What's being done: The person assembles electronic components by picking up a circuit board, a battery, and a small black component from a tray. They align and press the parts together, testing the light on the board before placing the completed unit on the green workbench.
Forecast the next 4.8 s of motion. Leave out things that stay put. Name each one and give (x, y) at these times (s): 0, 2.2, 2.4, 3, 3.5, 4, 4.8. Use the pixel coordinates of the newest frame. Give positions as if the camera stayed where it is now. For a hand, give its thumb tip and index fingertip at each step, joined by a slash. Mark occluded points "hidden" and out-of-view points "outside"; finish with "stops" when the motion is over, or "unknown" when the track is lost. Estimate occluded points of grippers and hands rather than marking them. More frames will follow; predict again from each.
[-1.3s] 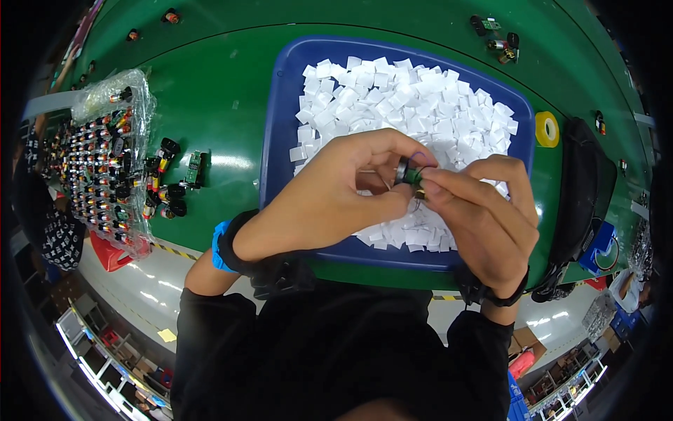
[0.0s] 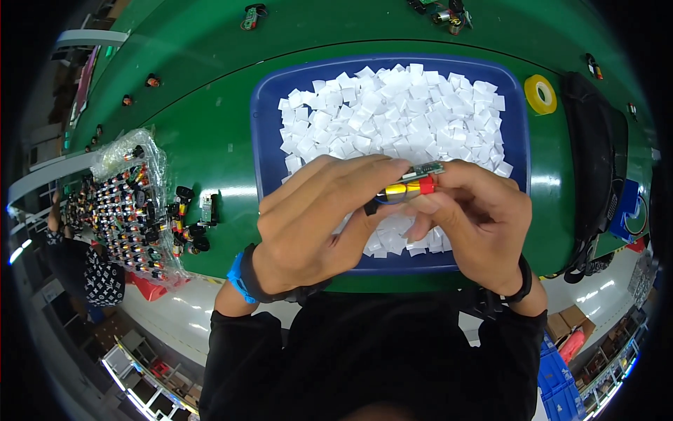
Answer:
circuit board with battery and black cap: (408, 183) (281, 13) stops
circuit board with battery and black cap: (457, 19) (380, 153) (383, 159) (389, 177) (363, 184) (362, 188) (379, 176)
left hand: (387, 204)/(398, 160) (377, 185)/(374, 156) (381, 191)/(380, 158) (372, 182)/(377, 177) (358, 152)/(392, 142) (381, 202)/(392, 163) (386, 204)/(375, 140)
right hand: (418, 202)/(416, 182) (424, 173)/(421, 161) (436, 166)/(441, 143) (412, 194)/(422, 165) (405, 211)/(415, 192) (413, 195)/(416, 189) (398, 204)/(412, 174)

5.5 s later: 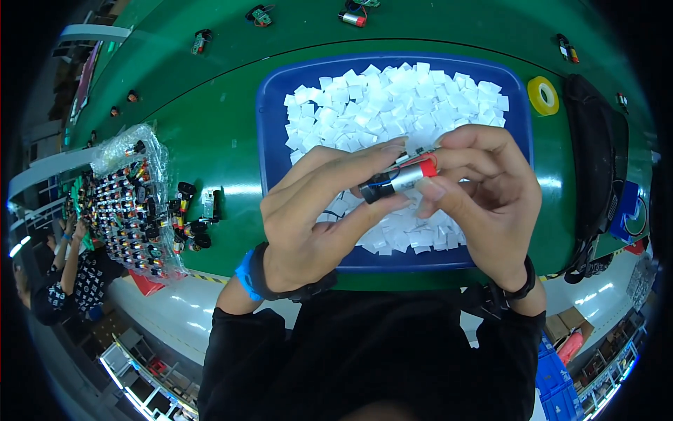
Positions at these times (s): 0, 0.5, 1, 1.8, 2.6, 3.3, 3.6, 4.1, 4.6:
circuit board with battery and black cap: (400, 176) (405, 180) (390, 195) (281, 19) (246, 27) stops
circuit board with battery and black cap: (354, 14) (354, 14) (354, 14) (354, 14) (411, 158) (401, 161) (398, 156) (378, 157) (399, 181)
left hand: (396, 204)/(392, 152) (388, 201)/(401, 158) (390, 210)/(400, 183) (292, 10)/(281, 5) (400, 197)/(402, 120) (394, 196)/(398, 170) (392, 185)/(393, 166) (376, 167)/(371, 160) (378, 186)/(382, 182)
right hand: (427, 177)/(446, 140) (425, 184)/(445, 156) (412, 222)/(407, 183) (423, 187)/(420, 139) (436, 188)/(437, 174) (443, 204)/(435, 184) (431, 192)/(435, 182) (451, 151)/(461, 125) (418, 199)/(425, 163)

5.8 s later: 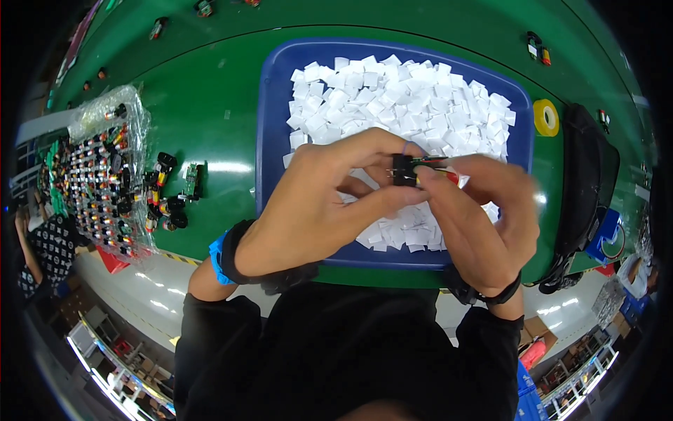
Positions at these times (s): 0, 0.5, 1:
circuit board with battery and black cap: (419, 172) (397, 172) (411, 185)
left hand: (403, 199)/(413, 156) (407, 194)/(420, 140) (407, 197)/(437, 158)
right hand: (439, 197)/(442, 175) (422, 205)/(451, 171) (433, 206)/(451, 184)

